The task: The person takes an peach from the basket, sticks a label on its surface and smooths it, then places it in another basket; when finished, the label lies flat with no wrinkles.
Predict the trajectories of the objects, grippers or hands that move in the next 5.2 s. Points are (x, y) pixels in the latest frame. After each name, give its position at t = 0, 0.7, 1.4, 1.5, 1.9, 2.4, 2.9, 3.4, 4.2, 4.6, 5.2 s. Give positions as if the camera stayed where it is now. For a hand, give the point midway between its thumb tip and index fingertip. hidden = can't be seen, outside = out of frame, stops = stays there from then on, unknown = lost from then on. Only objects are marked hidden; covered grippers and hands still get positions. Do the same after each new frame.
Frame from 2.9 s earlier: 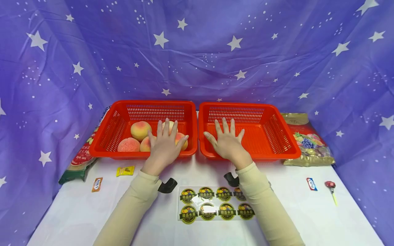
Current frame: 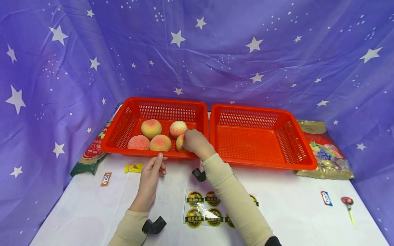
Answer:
yellow peach with red blush: (185, 143) (184, 143) (182, 142) (182, 142) (183, 139) (206, 149) (231, 171) (230, 178) stops
left hand: (163, 159) (163, 159) (163, 159) (163, 159) (163, 159) (164, 159) (164, 158) (164, 158) (164, 158) (163, 159) (185, 200)
right hand: (183, 146) (184, 146) (181, 142) (181, 140) (183, 139) (206, 149) (231, 173) (232, 179) (230, 180) (229, 180) (237, 176)

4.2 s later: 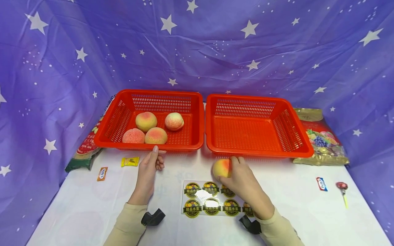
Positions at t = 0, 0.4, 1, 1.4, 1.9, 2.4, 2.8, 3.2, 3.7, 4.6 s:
round black and gold label: (192, 190) (192, 190) (192, 190) (192, 190) (198, 190) (199, 187) stops
left hand: (159, 152) (159, 153) (182, 193) (186, 195) (192, 199) (192, 189) (193, 186) (199, 196) stops
right hand: (227, 172) (226, 172) (233, 168) (243, 176) (239, 179) (213, 191) (203, 194) (201, 194) (200, 194) (199, 191)

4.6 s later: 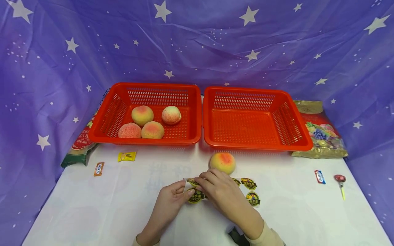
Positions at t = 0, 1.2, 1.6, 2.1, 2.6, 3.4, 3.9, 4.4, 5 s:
yellow peach with red blush: (222, 164) (222, 164) (222, 164) (222, 164) (222, 164) (224, 164) (224, 164) (222, 171) (212, 181)
clear sheet of fruit labels: (222, 191) (221, 194) (207, 197) (191, 199) stops
round black and gold label: (195, 181) (196, 176) (212, 172) (226, 171) (231, 171) (247, 169) (250, 169) (255, 162) (233, 162)
left hand: (195, 190) (193, 195) (177, 198) (157, 200) (157, 189) (223, 167) (227, 166) (224, 170) (211, 173)
right hand: (196, 187) (202, 177) (218, 173) (236, 170) (240, 171) (258, 171) (263, 170) (268, 166) (245, 166)

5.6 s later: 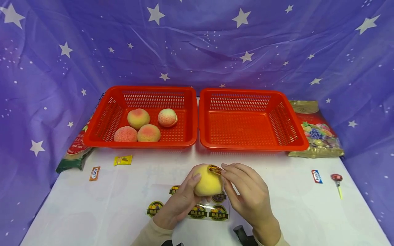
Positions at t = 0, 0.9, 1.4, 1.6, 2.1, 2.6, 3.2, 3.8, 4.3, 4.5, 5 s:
round black and gold label: (215, 169) (211, 172) (206, 170) (207, 171) (206, 172) (205, 174) (206, 176) (204, 179) stops
left hand: (207, 172) (204, 170) (199, 169) (200, 170) (199, 170) (198, 169) (198, 168) (201, 171) (202, 172) stops
right hand: (225, 178) (215, 183) (206, 187) (204, 188) (206, 190) (225, 177) (215, 176) stops

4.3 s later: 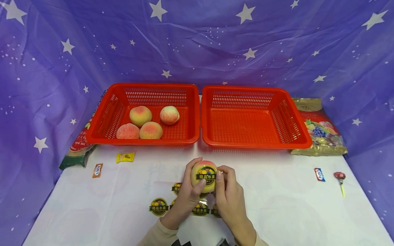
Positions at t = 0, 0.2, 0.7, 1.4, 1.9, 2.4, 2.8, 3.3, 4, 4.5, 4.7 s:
yellow peach with red blush: (204, 177) (204, 177) (207, 177) (207, 180) (209, 181) (210, 185) (210, 185) (209, 180) (220, 181) (243, 168) (254, 157)
round black and gold label: (206, 176) (207, 176) (209, 178) (207, 181) (209, 184) (212, 186) (212, 185) (209, 182) (221, 186) (244, 171) (253, 161)
left hand: (204, 170) (205, 171) (207, 170) (204, 167) (213, 176) (213, 178) (213, 177) (209, 175) (216, 171) (212, 148) (213, 148)
right hand: (218, 174) (214, 176) (217, 175) (219, 176) (218, 177) (219, 181) (222, 176) (216, 184) (223, 185) (249, 171) (260, 161)

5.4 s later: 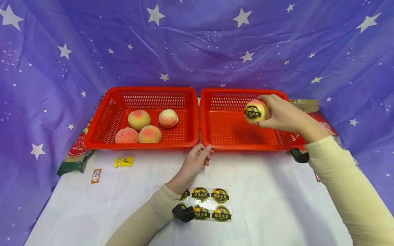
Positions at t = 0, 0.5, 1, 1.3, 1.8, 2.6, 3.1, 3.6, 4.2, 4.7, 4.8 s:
yellow peach with red blush: (257, 112) (229, 110) (220, 113) stops
round black and gold label: (252, 113) (225, 110) (219, 115) (217, 117) (219, 119) (220, 120) (221, 121) hidden hidden hidden hidden
left hand: (212, 152) (214, 151) (214, 151) (214, 151) (214, 152) (205, 160) (157, 153) stops
right hand: (260, 111) (230, 108) (223, 112) (221, 114) (222, 115) (225, 113) (216, 109) (176, 112) (160, 116) (163, 117) (164, 119)

